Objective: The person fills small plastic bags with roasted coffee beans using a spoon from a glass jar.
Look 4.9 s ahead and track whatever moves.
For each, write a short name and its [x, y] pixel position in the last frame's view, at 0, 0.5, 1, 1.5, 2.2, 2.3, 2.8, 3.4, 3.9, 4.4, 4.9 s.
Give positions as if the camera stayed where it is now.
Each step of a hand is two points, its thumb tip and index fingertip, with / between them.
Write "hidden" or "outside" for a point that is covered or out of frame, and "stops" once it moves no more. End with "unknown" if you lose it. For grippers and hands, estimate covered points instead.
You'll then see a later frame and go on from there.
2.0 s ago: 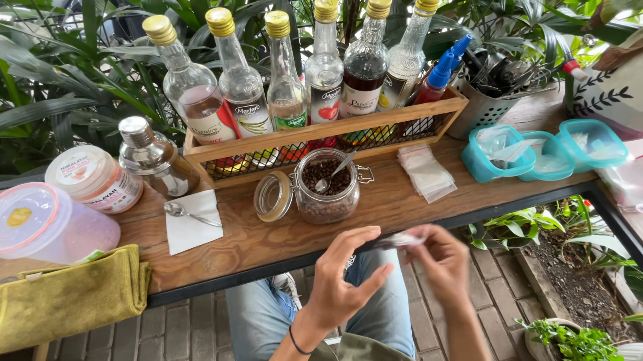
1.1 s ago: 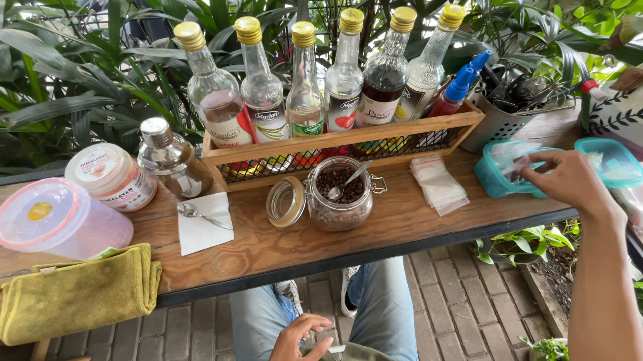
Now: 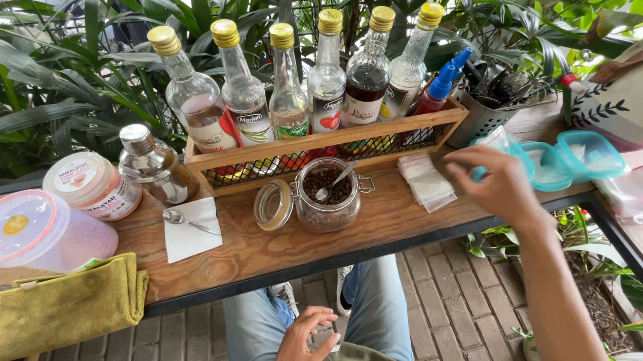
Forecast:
small clear plastic zip bag: hidden hidden [434, 180] [415, 193] [383, 245] [385, 262] [329, 287] [310, 275] [306, 271] [308, 271] [304, 281]
left hand: [336, 336]/[337, 321] [336, 336]/[337, 321] [339, 334]/[341, 318] [386, 269]/[386, 250] [384, 244]/[393, 245] [387, 262]/[395, 259] [344, 293]/[326, 258] [316, 276]/[324, 272] [321, 275]/[324, 273] [323, 275]/[324, 274] [320, 286]/[319, 291]
right hand: [450, 169]/[444, 160] [427, 183]/[422, 174] [437, 173]/[433, 168] [425, 209]/[427, 206] [417, 244]/[420, 220] [405, 244]/[398, 222] [349, 275]/[347, 278] [327, 281]/[320, 276] [325, 278]/[320, 273] [326, 280]/[321, 275] [327, 286]/[322, 286]

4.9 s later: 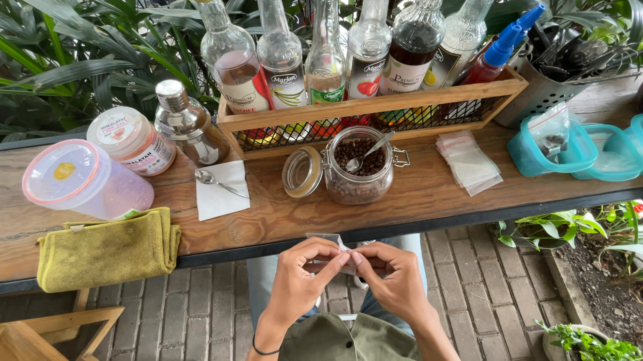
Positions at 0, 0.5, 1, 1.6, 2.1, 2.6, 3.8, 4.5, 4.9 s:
small clear plastic zip bag: [330, 251] [338, 257] [356, 262] [343, 261] [332, 261] [330, 276] [312, 254] [356, 149] [372, 143]
small metal spoon: [367, 154] [367, 154] [367, 154] [367, 154] [367, 154] [369, 153] [375, 148] [408, 116] [400, 122]
left hand: [346, 257]/[344, 263] [351, 263]/[345, 268] [373, 275]/[370, 240] [364, 278]/[353, 236] [359, 277]/[338, 231] [356, 288]/[334, 245] [340, 265]/[314, 220] [379, 169]/[359, 116] [396, 159]/[380, 109]
right hand: [353, 258]/[347, 258] [357, 253]/[355, 248] [359, 257]/[356, 248] [353, 272]/[346, 228] [347, 258]/[338, 235] [377, 142]/[383, 130] [385, 129]/[383, 139] [431, 95]/[427, 93] [417, 109]/[414, 109]

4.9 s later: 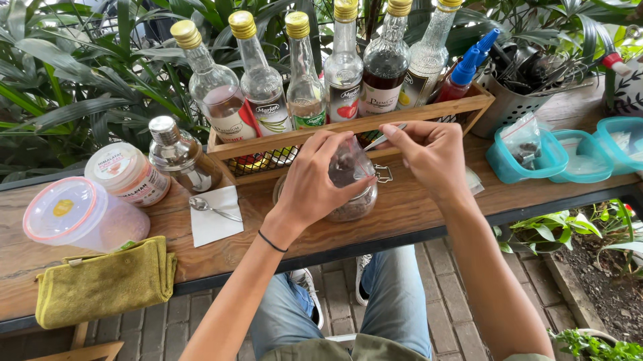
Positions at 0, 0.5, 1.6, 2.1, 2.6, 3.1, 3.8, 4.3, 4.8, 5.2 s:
small clear plastic zip bag: [350, 164] [344, 167] [283, 206] [283, 209] [309, 180] [346, 163] [346, 164] [317, 164] [289, 209] [292, 207]
small metal spoon: [377, 142] [363, 160] [349, 176] [352, 175] [381, 145] [392, 138] [355, 148] [381, 141] [353, 173] [348, 177]
left hand: [373, 178]/[354, 133] [373, 179]/[360, 133] [316, 213]/[290, 179] [314, 217]/[288, 184] [338, 194]/[312, 153] [368, 180]/[350, 136] [371, 168]/[357, 135] [349, 165]/[329, 139] [311, 225]/[296, 180] [315, 219]/[299, 182]
right hand: [388, 130]/[387, 131] [361, 161]/[358, 155] [355, 171]/[346, 166] [359, 163]/[354, 161] [401, 129]/[397, 128] [411, 118]/[408, 117] [359, 156]/[354, 149] [402, 131]/[400, 124] [357, 167]/[349, 162] [353, 171]/[346, 167]

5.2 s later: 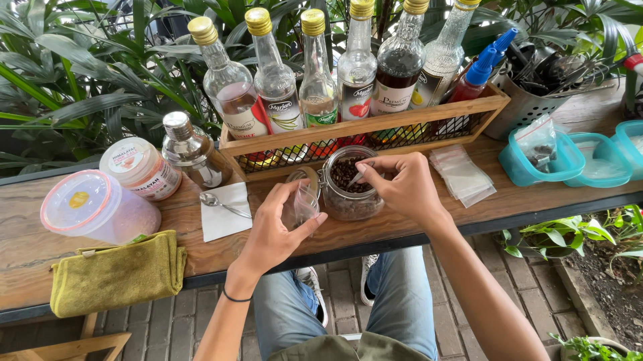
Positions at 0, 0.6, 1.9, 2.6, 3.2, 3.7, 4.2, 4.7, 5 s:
small clear plastic zip bag: [301, 205] [320, 177] [353, 168] [307, 176] [290, 186] [299, 182] [335, 173] [357, 172] [360, 170]
small metal spoon: [359, 175] [388, 149] [365, 161] [384, 143] [361, 171] [364, 168] [392, 143] [396, 142] [389, 148]
left hand: [324, 216]/[309, 180] [338, 190]/[325, 145] [367, 180]/[360, 138] [332, 186]/[315, 146] [309, 183]/[299, 159] [324, 188]/[307, 154] [349, 187]/[338, 144] [370, 187]/[360, 146] [373, 184]/[364, 143]
right hand: [364, 170]/[357, 166] [405, 134]/[402, 135] [371, 156]/[367, 150] [404, 134]/[401, 126] [360, 168]/[354, 164] [373, 155]/[371, 155] [413, 128]/[409, 127] [412, 126]/[408, 123] [399, 134]/[394, 131]

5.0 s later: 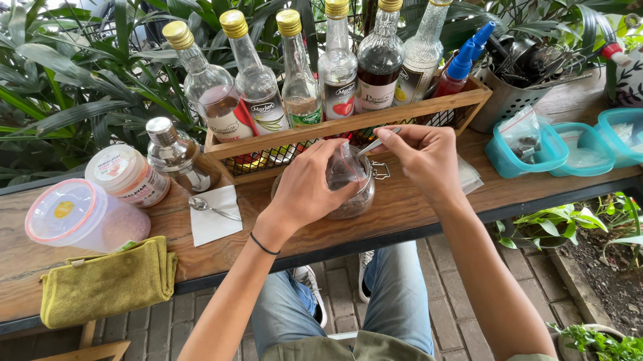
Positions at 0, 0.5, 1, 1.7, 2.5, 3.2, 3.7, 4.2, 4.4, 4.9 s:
small clear plastic zip bag: [345, 168] [340, 166] [301, 177] [274, 195] [306, 178] [341, 167] [334, 159] [323, 170] [315, 171] [297, 173]
small metal spoon: [373, 145] [352, 159] [369, 138] [346, 174] [368, 145] [375, 136] [349, 141] [337, 152] [350, 136] [358, 152]
left hand: [358, 182]/[347, 141] [356, 179]/[348, 141] [324, 188]/[309, 147] [297, 206]/[280, 168] [323, 190]/[310, 149] [357, 178]/[345, 143] [358, 171]/[345, 142] [345, 179]/[336, 149] [334, 170]/[323, 147] [321, 166]/[303, 150]
right hand: [381, 131]/[377, 128] [357, 157]/[354, 151] [387, 122]/[383, 120] [349, 165]/[342, 164] [387, 125]/[383, 127] [392, 120]/[387, 118] [356, 136]/[351, 133] [341, 149]/[337, 145] [370, 118]/[367, 113] [366, 139]/[364, 135]

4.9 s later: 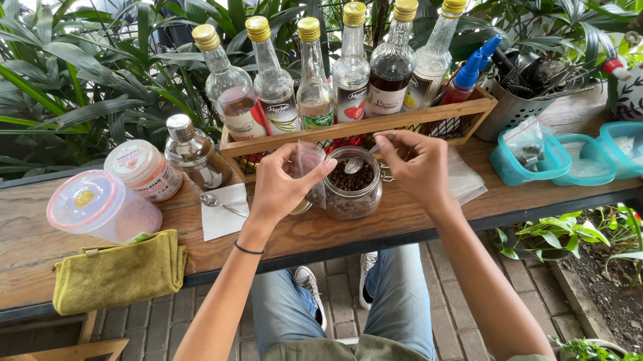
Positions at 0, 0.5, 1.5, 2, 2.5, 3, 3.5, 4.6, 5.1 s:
small clear plastic zip bag: [310, 170] [304, 185] [340, 173] [345, 170] [312, 186] [314, 213] [336, 227] [350, 229] [353, 232]
small metal spoon: [370, 153] [355, 171] [386, 139] [362, 165] [371, 151] [356, 172] [351, 169] stops
left hand: [334, 164]/[317, 149] [331, 180]/[313, 162] [358, 189]/[341, 150] [370, 181]/[354, 149] [340, 190]/[320, 163] [340, 214]/[319, 187] [357, 233]/[342, 196] [335, 226]/[333, 224] [343, 232]/[338, 228]
right hand: [377, 141]/[376, 137] [360, 162]/[354, 156] [406, 118]/[401, 116] [361, 162]/[357, 156] [381, 134]/[378, 131] [364, 161]/[371, 142] [350, 226]/[348, 221] [342, 225]/[341, 225] [344, 230]/[343, 230]

